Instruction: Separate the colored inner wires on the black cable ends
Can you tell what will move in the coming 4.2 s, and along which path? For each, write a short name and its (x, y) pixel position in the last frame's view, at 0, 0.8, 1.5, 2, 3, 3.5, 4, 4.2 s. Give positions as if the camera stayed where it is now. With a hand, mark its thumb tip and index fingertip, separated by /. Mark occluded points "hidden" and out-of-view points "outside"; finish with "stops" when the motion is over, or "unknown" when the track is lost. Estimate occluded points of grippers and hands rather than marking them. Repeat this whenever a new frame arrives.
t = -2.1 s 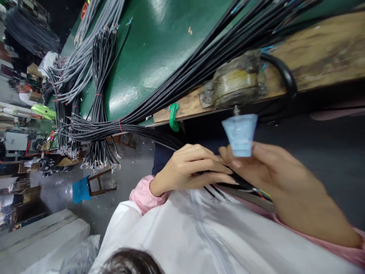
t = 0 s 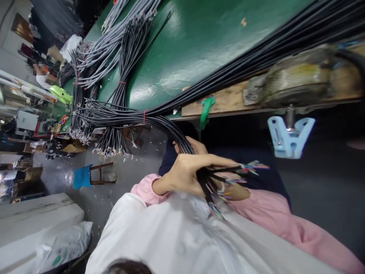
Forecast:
bundle of black cables with colored wire ends: (168, 126) (180, 128) (182, 128) (185, 129) (182, 129) stops
left hand: (235, 191)/(235, 168) (243, 179)/(241, 171) (245, 175)/(241, 169) (247, 173)/(243, 166) (246, 178)/(240, 168) (250, 178)/(238, 168) (230, 162)/(241, 167) (237, 165)/(243, 165)

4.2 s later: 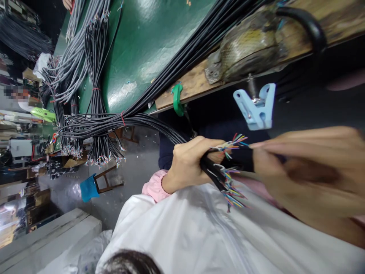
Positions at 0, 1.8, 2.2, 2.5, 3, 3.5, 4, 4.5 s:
left hand: (219, 149)/(226, 146) (235, 155)/(227, 147) (232, 151)/(225, 145) (230, 151)/(229, 145) (249, 163)/(238, 149) (252, 162)/(235, 148) (252, 163)/(234, 149) (250, 159)/(234, 149)
right hand: (243, 149)/(241, 156) (232, 142)/(235, 139) (230, 142)/(245, 134) (227, 145)/(244, 142) (239, 146)/(240, 149) (254, 144)/(253, 147) (248, 146)/(251, 150) (250, 142)/(245, 142)

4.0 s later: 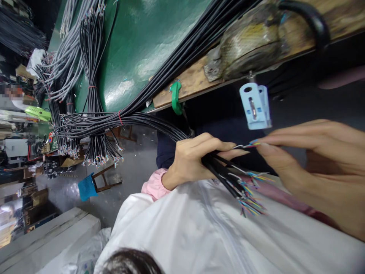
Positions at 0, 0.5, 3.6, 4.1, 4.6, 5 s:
left hand: (250, 162)/(232, 148) (248, 159)/(232, 148) (234, 191)/(229, 189) (202, 201)/(212, 213) (237, 165)/(231, 144) (235, 155)/(233, 150)
right hand: (247, 145)/(249, 149) (248, 142)/(244, 142) (219, 169)/(227, 157) unknown

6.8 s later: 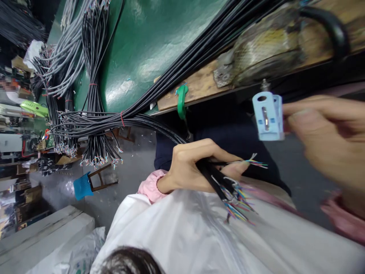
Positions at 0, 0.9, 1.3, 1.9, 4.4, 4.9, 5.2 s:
left hand: (263, 171)/(238, 165) (296, 154)/(251, 151) (273, 171)/(265, 160) (246, 180)/(281, 177) (254, 182)/(253, 171) (289, 168)/(252, 163) (273, 162)/(249, 149)
right hand: (290, 114)/(260, 130) (300, 80)/(238, 126) unknown

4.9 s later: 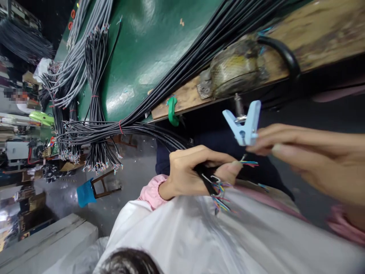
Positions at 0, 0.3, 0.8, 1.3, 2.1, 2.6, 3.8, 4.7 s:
left hand: (256, 169)/(235, 166) (251, 165)/(234, 153) (262, 163)/(241, 151) (225, 180)/(224, 174) (227, 183)/(223, 173) (226, 177)/(223, 166) (209, 183)/(221, 187) (254, 172)/(228, 174)
right hand: (254, 147)/(240, 154) (256, 105)/(222, 130) (269, 103)/(219, 134) (243, 186)/(242, 198) (226, 168)/(223, 169) (226, 169)/(225, 175) (234, 173)/(231, 179) (255, 129)/(237, 133)

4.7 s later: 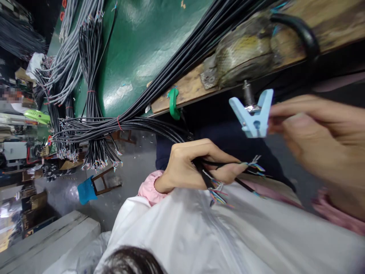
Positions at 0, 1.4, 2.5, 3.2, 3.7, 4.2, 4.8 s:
left hand: (267, 167)/(235, 169) (220, 170)/(218, 153) (246, 171)/(255, 160) (240, 178)/(243, 158) (230, 189)/(248, 184) (245, 174)/(237, 163) (287, 152)/(239, 154)
right hand: (267, 120)/(244, 125) (208, 170)/(205, 176) (268, 171)/(275, 169) (244, 163)/(242, 169) unknown

